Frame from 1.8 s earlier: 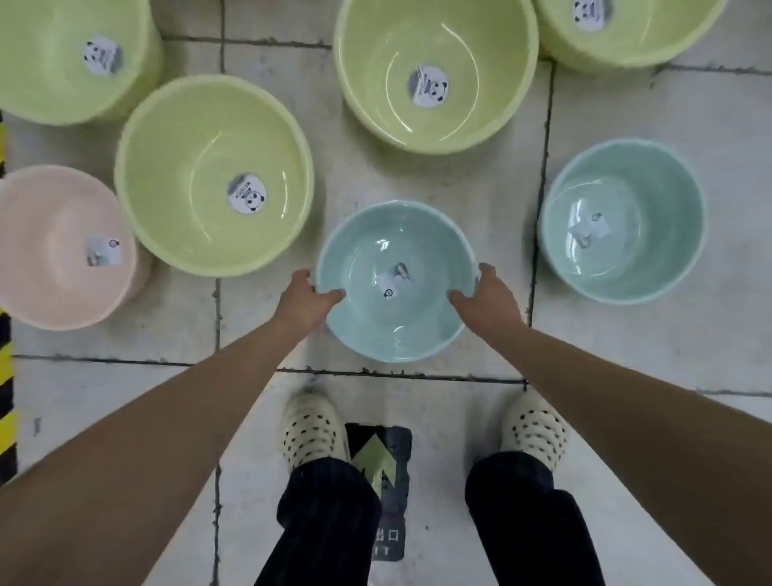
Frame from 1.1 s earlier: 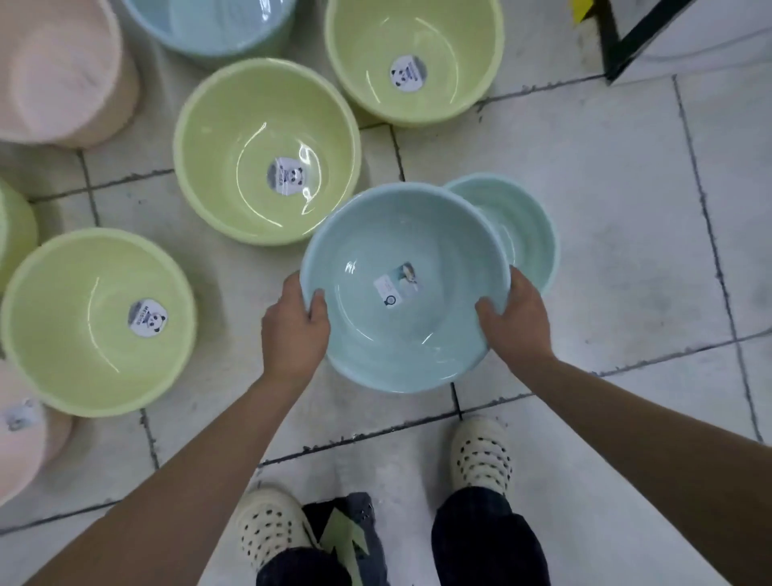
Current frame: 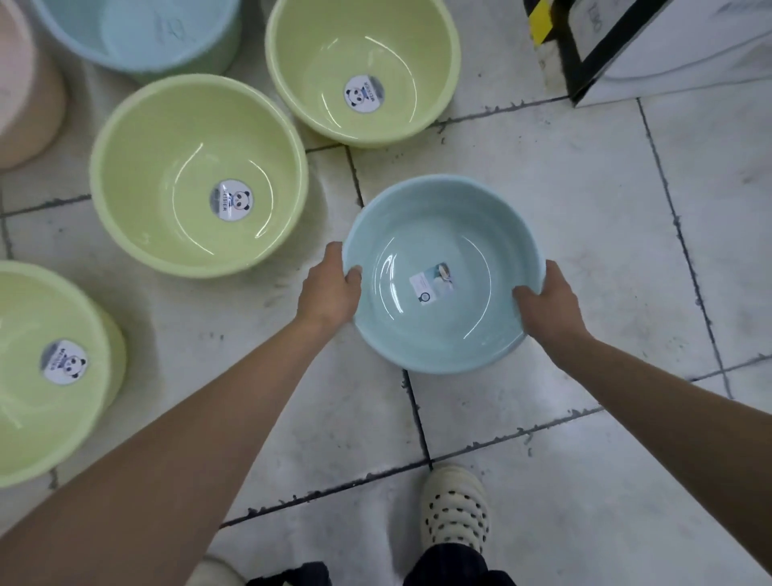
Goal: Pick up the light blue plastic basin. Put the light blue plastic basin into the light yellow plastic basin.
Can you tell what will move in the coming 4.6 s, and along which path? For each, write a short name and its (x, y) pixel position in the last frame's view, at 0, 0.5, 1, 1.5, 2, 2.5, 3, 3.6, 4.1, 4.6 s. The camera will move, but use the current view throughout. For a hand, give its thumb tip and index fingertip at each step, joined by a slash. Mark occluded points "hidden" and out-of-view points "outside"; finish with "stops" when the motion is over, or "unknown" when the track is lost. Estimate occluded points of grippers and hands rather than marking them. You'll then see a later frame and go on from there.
light blue basin with sticker: (443, 273) outside hidden hidden outside outside outside outside outside outside
left hand: (355, 266)/(349, 256) outside unknown
right hand: (524, 290)/(522, 273) outside unknown

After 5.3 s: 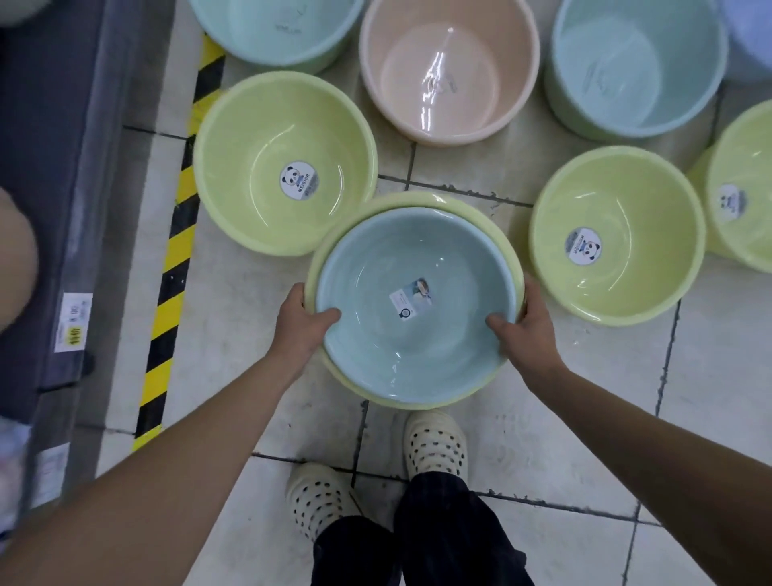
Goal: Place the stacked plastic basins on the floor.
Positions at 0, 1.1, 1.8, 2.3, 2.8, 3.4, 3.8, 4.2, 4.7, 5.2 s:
light blue basin with sticker: (416, 306) (263, 115) (293, 170) (371, 133) outside (736, 224) (625, 241) (612, 248) (746, 214) outside
light yellow basin with panda sticker: (415, 301) (273, 128) (299, 177) (369, 151) (742, 154) (706, 234) (610, 245) (599, 252) (714, 225) outside
left hand: (339, 312)/(326, 295) (167, 121)/(155, 98) (228, 177)/(204, 142) (278, 125)/(271, 79) (681, 32)/(663, 4) (690, 145)/(678, 134) (597, 178)/(587, 164) (593, 185)/(602, 157) (722, 127)/(712, 117) outside
right hand: (489, 319)/(509, 274) (358, 126)/(383, 88) (359, 171)/(376, 139) (461, 145)/(481, 103) outside outside (660, 301)/(687, 303) (634, 306)/(653, 314) outside outside

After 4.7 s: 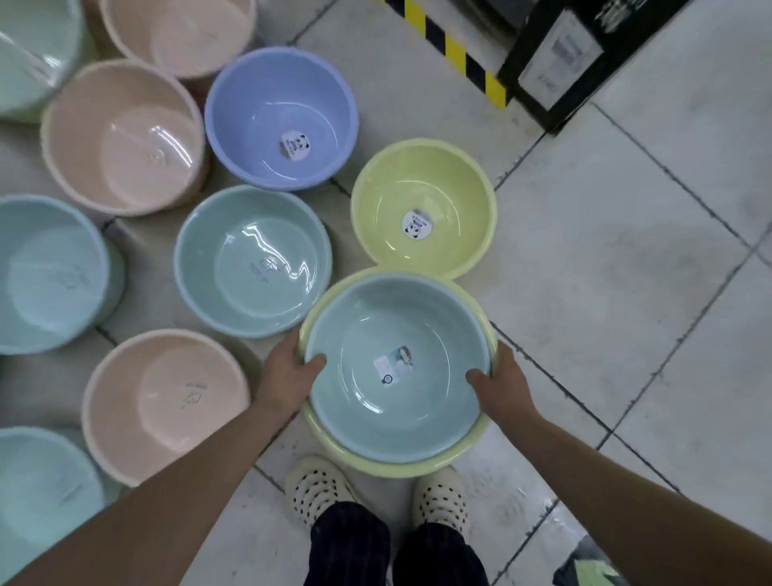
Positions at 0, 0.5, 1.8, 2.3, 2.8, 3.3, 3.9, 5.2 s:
light blue basin with sticker: (398, 369) (454, 252) (431, 222) (429, 228) (418, 148) (278, 74) (298, 134) (486, 178)
light yellow basin with panda sticker: (398, 372) (451, 259) (429, 228) (427, 232) (417, 156) (281, 84) (299, 141) (481, 182)
left hand: (326, 359)/(320, 334) (325, 210)/(308, 176) (381, 196)/(370, 192) (377, 204)/(364, 195) (341, 124)/(336, 118) (189, 59)/(182, 55) (230, 125)/(216, 123) (436, 153)/(435, 147)
right hand: (469, 375)/(482, 347) (613, 243)/(635, 190) (491, 217)/(506, 204) (483, 222)/(500, 205) (475, 116)/(489, 99) (334, 43)/(347, 7) (346, 116)/(348, 101) (541, 180)/(547, 164)

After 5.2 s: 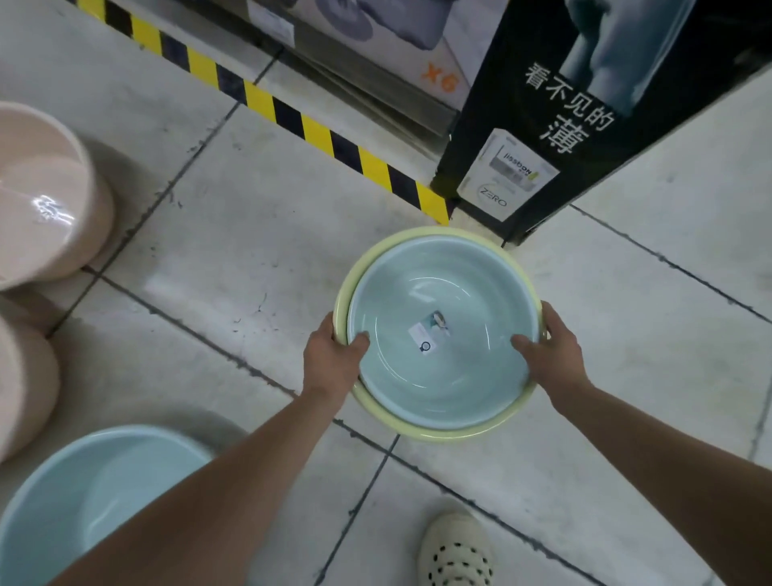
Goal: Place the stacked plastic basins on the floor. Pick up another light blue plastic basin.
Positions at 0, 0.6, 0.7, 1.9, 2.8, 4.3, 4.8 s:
light blue basin with elephant print: (103, 507) (103, 507) (103, 507) (103, 507) (117, 547) outside outside
left hand: (363, 335)/(360, 324) (322, 351)/(313, 331) (277, 374)/(277, 347) outside outside outside outside
right hand: (518, 340)/(521, 313) (515, 349)/(532, 321) (492, 364)/(494, 336) outside (117, 463)/(121, 428) outside outside

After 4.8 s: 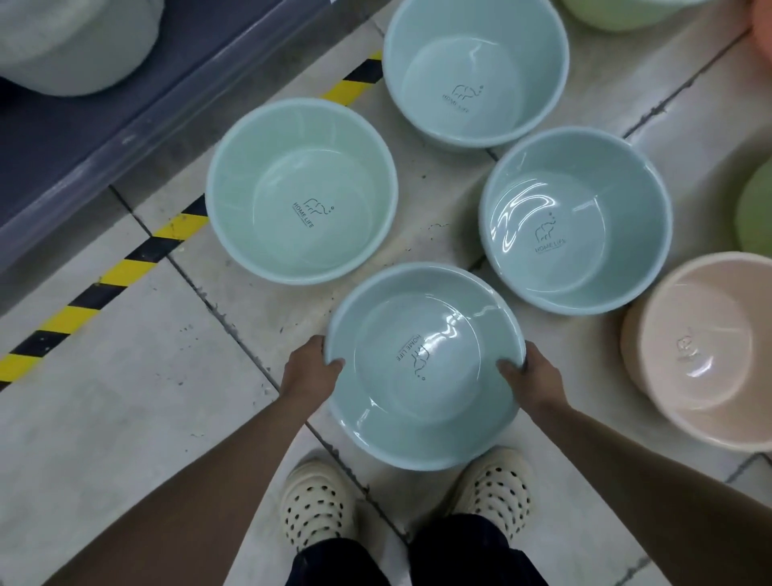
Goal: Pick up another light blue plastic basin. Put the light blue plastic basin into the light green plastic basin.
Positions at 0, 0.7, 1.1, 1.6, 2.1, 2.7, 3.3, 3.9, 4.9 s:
light blue basin with elephant print: (425, 366) (371, 266) (296, 173) (297, 192) (310, 202) outside outside (478, 42) (691, 90)
left hand: (342, 357)/(330, 350) (184, 268)/(176, 261) (162, 178)/(150, 179) (206, 185)/(198, 178) (228, 190)/(224, 185) outside outside (405, 7)/(406, 8) outside
right hand: (503, 361)/(509, 349) (557, 230)/(549, 209) (437, 166)/(449, 155) (388, 198)/(399, 188) (393, 209)/(403, 190) (580, 0)/outside outside (548, 90)/(557, 85) (745, 207)/outside

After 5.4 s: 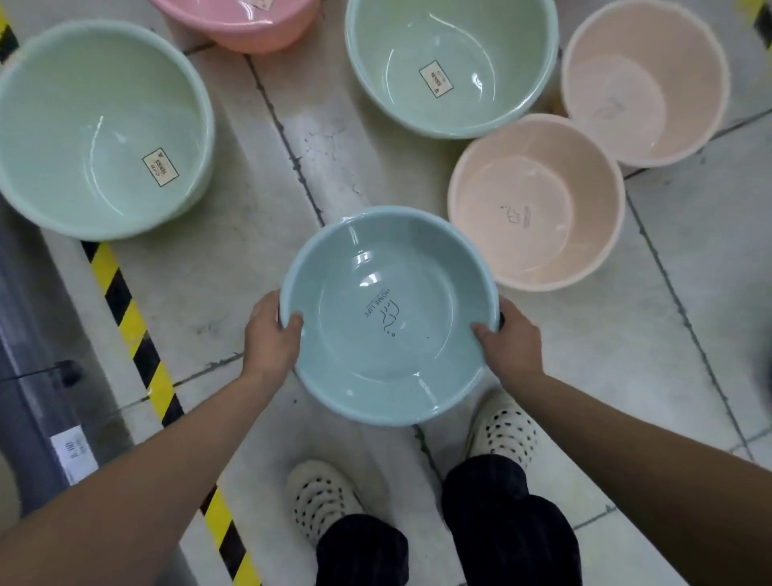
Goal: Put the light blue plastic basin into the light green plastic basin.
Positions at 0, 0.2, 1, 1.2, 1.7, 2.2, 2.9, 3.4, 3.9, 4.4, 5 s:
light blue basin with elephant print: (390, 315) (388, 315) (437, 297) (544, 234) (600, 164) (544, 236) (627, 210) outside (741, 12) (676, 77) (667, 86)
left hand: (297, 315)/(301, 295) (305, 313)/(299, 285) (331, 274)/(347, 257) (421, 196)/(432, 186) (498, 137)/(498, 125) (470, 206)/(476, 198) (532, 153)/(534, 137) outside outside (599, 51)/(595, 39) (597, 56)/(593, 41)
right hand: (479, 323)/(485, 295) (472, 326)/(477, 299) (540, 316)/(547, 275) (682, 264)/(665, 214) (699, 203)/(716, 167) (616, 273)/(636, 254) (732, 254)/(736, 222) outside outside (743, 114)/(751, 104) (734, 113)/(739, 104)

